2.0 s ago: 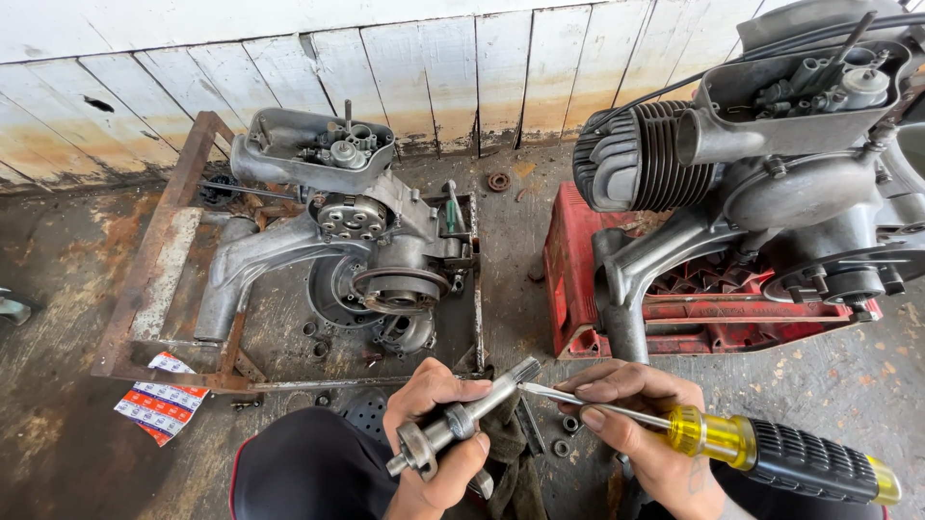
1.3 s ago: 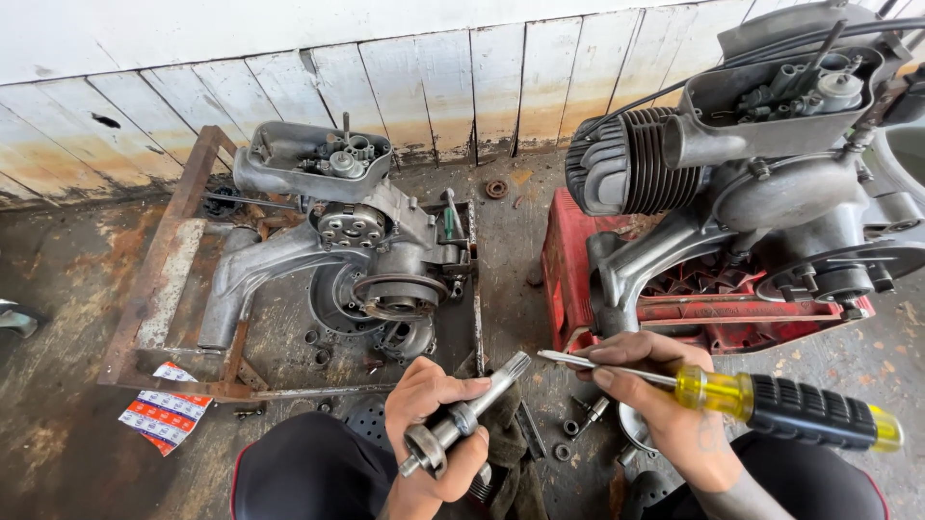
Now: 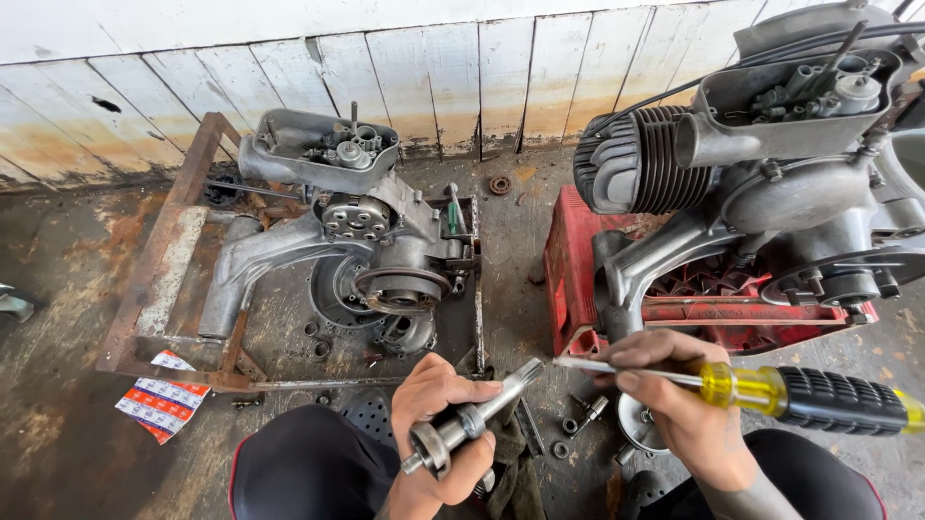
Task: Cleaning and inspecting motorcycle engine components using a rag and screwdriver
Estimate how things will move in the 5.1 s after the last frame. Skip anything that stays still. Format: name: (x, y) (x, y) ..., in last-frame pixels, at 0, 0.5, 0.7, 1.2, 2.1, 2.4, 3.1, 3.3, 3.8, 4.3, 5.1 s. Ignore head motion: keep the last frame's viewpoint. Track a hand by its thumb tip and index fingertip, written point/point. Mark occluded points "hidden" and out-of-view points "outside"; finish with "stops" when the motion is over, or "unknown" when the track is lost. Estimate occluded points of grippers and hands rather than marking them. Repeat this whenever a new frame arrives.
yellow and black screwdriver: (752, 390) (730, 397) (729, 397) (727, 393) (742, 383) (730, 386) (720, 366) (716, 366) (725, 370) (742, 347) (714, 362)
splined metal shaft with gear segment: (470, 420) (478, 430) (479, 431) (481, 433) (474, 430) (478, 437) (492, 445) (492, 445) (495, 448) (488, 455) (493, 461)
left hand: (485, 445)/(496, 397) (487, 456)/(503, 407) (491, 458)/(504, 409) (490, 461)/(506, 412) (485, 461)/(502, 410) (487, 462)/(506, 416) (500, 466)/(521, 424) (499, 466)/(520, 423) (502, 462)/(523, 423) (502, 469)/(519, 430) (506, 478)/(523, 434)
right hand: (630, 385)/(630, 371) (611, 405)/(606, 393) (611, 408)/(606, 393) (615, 411)/(605, 400) (627, 403)/(616, 389) (621, 409)/(611, 397) (623, 401)/(612, 389) (619, 402)/(609, 390) (617, 406)/(610, 401) (638, 381)/(630, 371) (622, 406)/(614, 398)

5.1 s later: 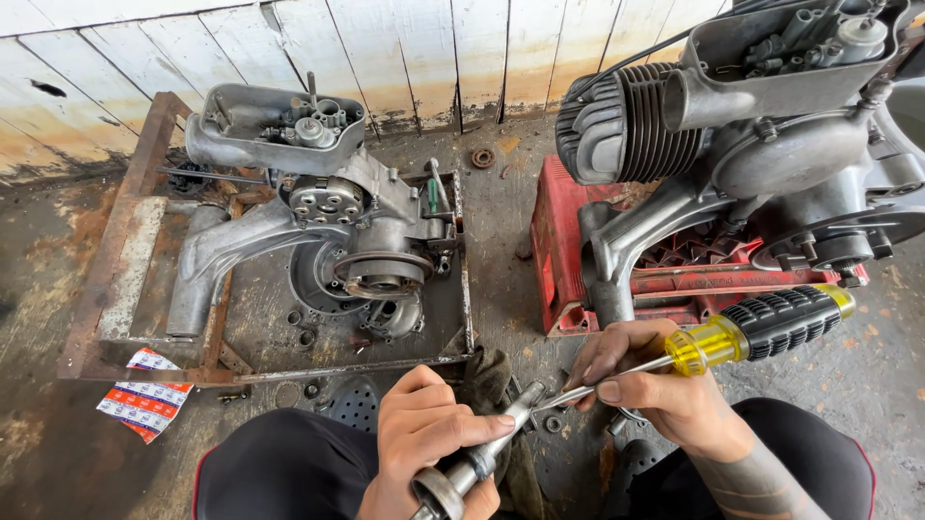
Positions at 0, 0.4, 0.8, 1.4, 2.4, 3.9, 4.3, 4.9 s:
yellow and black screwdriver: (708, 344) (704, 343) (732, 316) (714, 356) (720, 352) (704, 364) (712, 364) (689, 373)
splined metal shaft with gear segment: (478, 459) (475, 457) (457, 455) (467, 443) (460, 445) (447, 428) (428, 406) (443, 414)
left hand: (493, 475)/(508, 430) (490, 473)/(508, 428) (473, 464)/(488, 423) (481, 465)/(497, 412) (479, 464)/(490, 420) (465, 455)/(473, 401) (446, 432)/(457, 377) (460, 442)/(468, 387)
right hand: (613, 394)/(604, 385) (609, 392)/(601, 381) (629, 350)/(619, 338) (608, 394)/(602, 385) (597, 357)/(589, 344) (579, 359)/(575, 343) (599, 383)/(591, 366) (580, 398)/(569, 380)

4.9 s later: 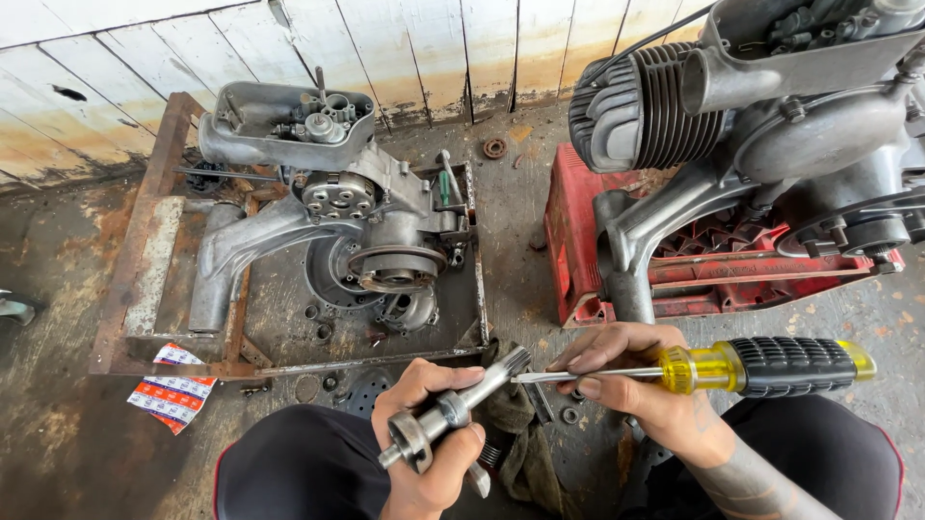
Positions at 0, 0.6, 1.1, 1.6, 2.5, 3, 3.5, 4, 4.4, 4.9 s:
yellow and black screwdriver: (705, 368) (702, 368) (721, 361) (699, 367) (699, 381) (720, 355) (717, 358) (729, 321) (717, 302) (750, 304)
splined metal shaft with gear segment: (452, 409) (453, 412) (449, 405) (442, 378) (442, 375) (434, 389) (464, 407) (464, 410) (459, 365) (485, 391)
left hand: (470, 438)/(478, 382) (472, 442)/(478, 383) (453, 432)/(464, 374) (443, 414)/(452, 360) (449, 415)/(456, 357) (448, 424)/(456, 367) (473, 438)/(478, 379) (471, 435)/(476, 379) (477, 387)/(478, 349) (489, 401)/(502, 398)
right hand: (592, 393)/(581, 375) (587, 393)/(579, 378) (590, 353)/(590, 340) (587, 383)/(576, 365) (570, 381)/(567, 364) (608, 366)/(603, 355) (606, 367)/(598, 356) (625, 336)/(621, 334) (619, 326)/(616, 322) (656, 323)/(654, 317)

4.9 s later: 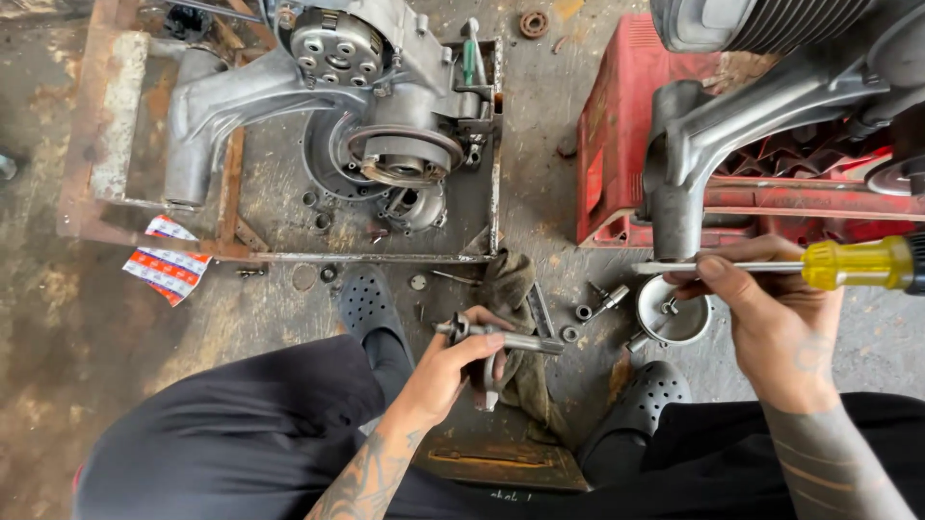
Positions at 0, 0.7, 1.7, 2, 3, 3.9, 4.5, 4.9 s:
yellow and black screwdriver: (853, 264) (819, 242) (803, 247) (803, 248) (677, 283) (719, 252) (870, 220) (840, 216)
splined metal shaft with gear segment: (494, 341) (576, 367) (584, 375) stops
dirty olive rag: (517, 325) (517, 325) (510, 316) (508, 317) (541, 359) (519, 332) (523, 300) (523, 287)
left hand: (491, 336)/(506, 334) (552, 377)/(546, 372) (482, 303)/(469, 292) (479, 283)/(468, 284) (509, 342)/(541, 315) (512, 316)/(537, 320) (461, 273)/(475, 264) (481, 262)/(462, 238)
right hand: (712, 273)/(712, 265) (695, 251)/(697, 244) (684, 256)/(690, 242) (684, 258)/(686, 252) (590, 328)/(584, 320) (610, 294)/(601, 279) (754, 250)/(745, 240) (759, 235)/(748, 241)

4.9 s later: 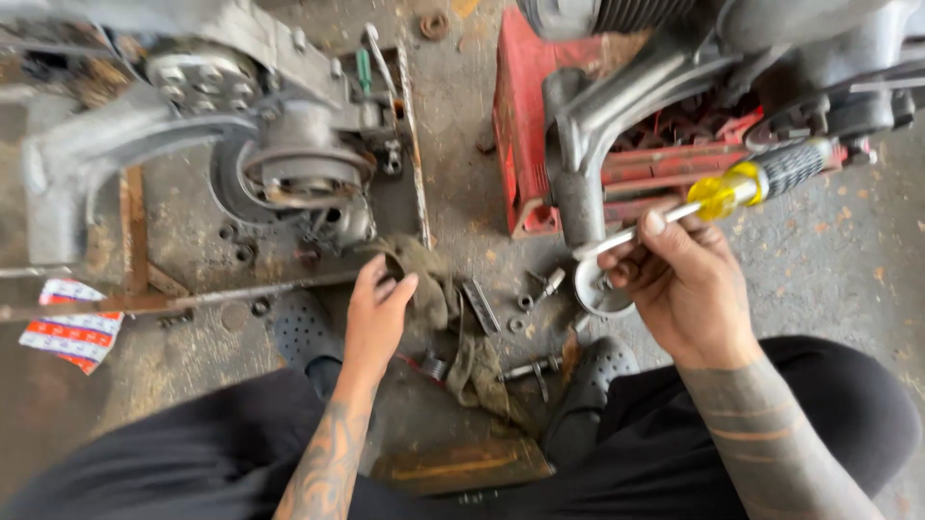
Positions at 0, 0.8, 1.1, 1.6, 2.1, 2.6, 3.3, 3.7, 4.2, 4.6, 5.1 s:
yellow and black screwdriver: (723, 194) (803, 191) (805, 183) (809, 172) (881, 201) outside (792, 490) (751, 455) (722, 419) (708, 432) (689, 467)
splined metal shaft with gear segment: (535, 368) (514, 367) (520, 376) (535, 368) (517, 355) (476, 498) outside (435, 445) (434, 428) (443, 419) (437, 418)
dirty olive rag: (441, 311) (484, 431) stops
left hand: (410, 283)/(390, 260) (524, 371)/(517, 353) (528, 380)/(527, 366) (531, 377)/(526, 366) (495, 380)/(485, 348) (504, 373)/(459, 384) (450, 350)/(413, 381) (463, 372)/(451, 367) (472, 345)/(449, 356) (453, 387)/(452, 366) (439, 387)/(438, 372)
right hand: (657, 221)/(648, 228) (694, 219)/(689, 211) (690, 214)/(689, 202) (697, 208)/(690, 203) (725, 249)/(719, 229) (707, 440)/(714, 415) (573, 447)/(584, 430) (547, 417)/(553, 397) (538, 393)/(539, 375) (524, 430)/(524, 411) (518, 451)/(515, 440)

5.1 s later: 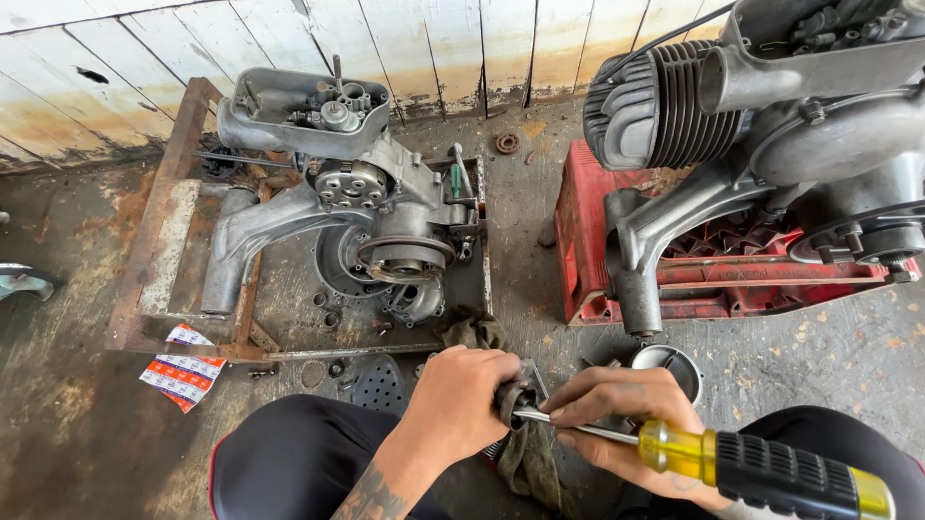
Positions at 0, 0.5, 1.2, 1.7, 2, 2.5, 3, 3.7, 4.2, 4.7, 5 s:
yellow and black screwdriver: (694, 455) (730, 403) (610, 352) (572, 472) (568, 463) (582, 433) (584, 375) (492, 382) (540, 295) (505, 358) (515, 406)
splined metal shaft with gear segment: (515, 400) (510, 392) (398, 371) (332, 423) (340, 432) (356, 437) (339, 454) (306, 446) (400, 433) hidden hidden
dirty olive rag: (529, 459) (529, 459) (529, 459) (529, 459) (529, 459) (529, 459) (529, 459) (457, 355) (405, 381) (510, 462) (561, 408)
left hand: (501, 405)/(503, 392) (504, 393)/(500, 382) (415, 358)/(389, 370) (354, 402)/(325, 421) (361, 415)/(331, 430) (379, 415)/(347, 432) (364, 427)/(327, 449) (323, 431)/(297, 452) (401, 443)/(394, 430) (499, 424)/(463, 332) (528, 417)/(498, 335)
right hand: (567, 441)/(566, 429) (596, 413)/(595, 395) (572, 365)/(565, 362) (597, 472)/(598, 476) (590, 468)/(601, 468) (586, 458)/(589, 465) (571, 398)/(561, 396) (511, 375)/(504, 359) (514, 318)/(506, 305) (515, 408)/(492, 369) (534, 443)/(499, 391)

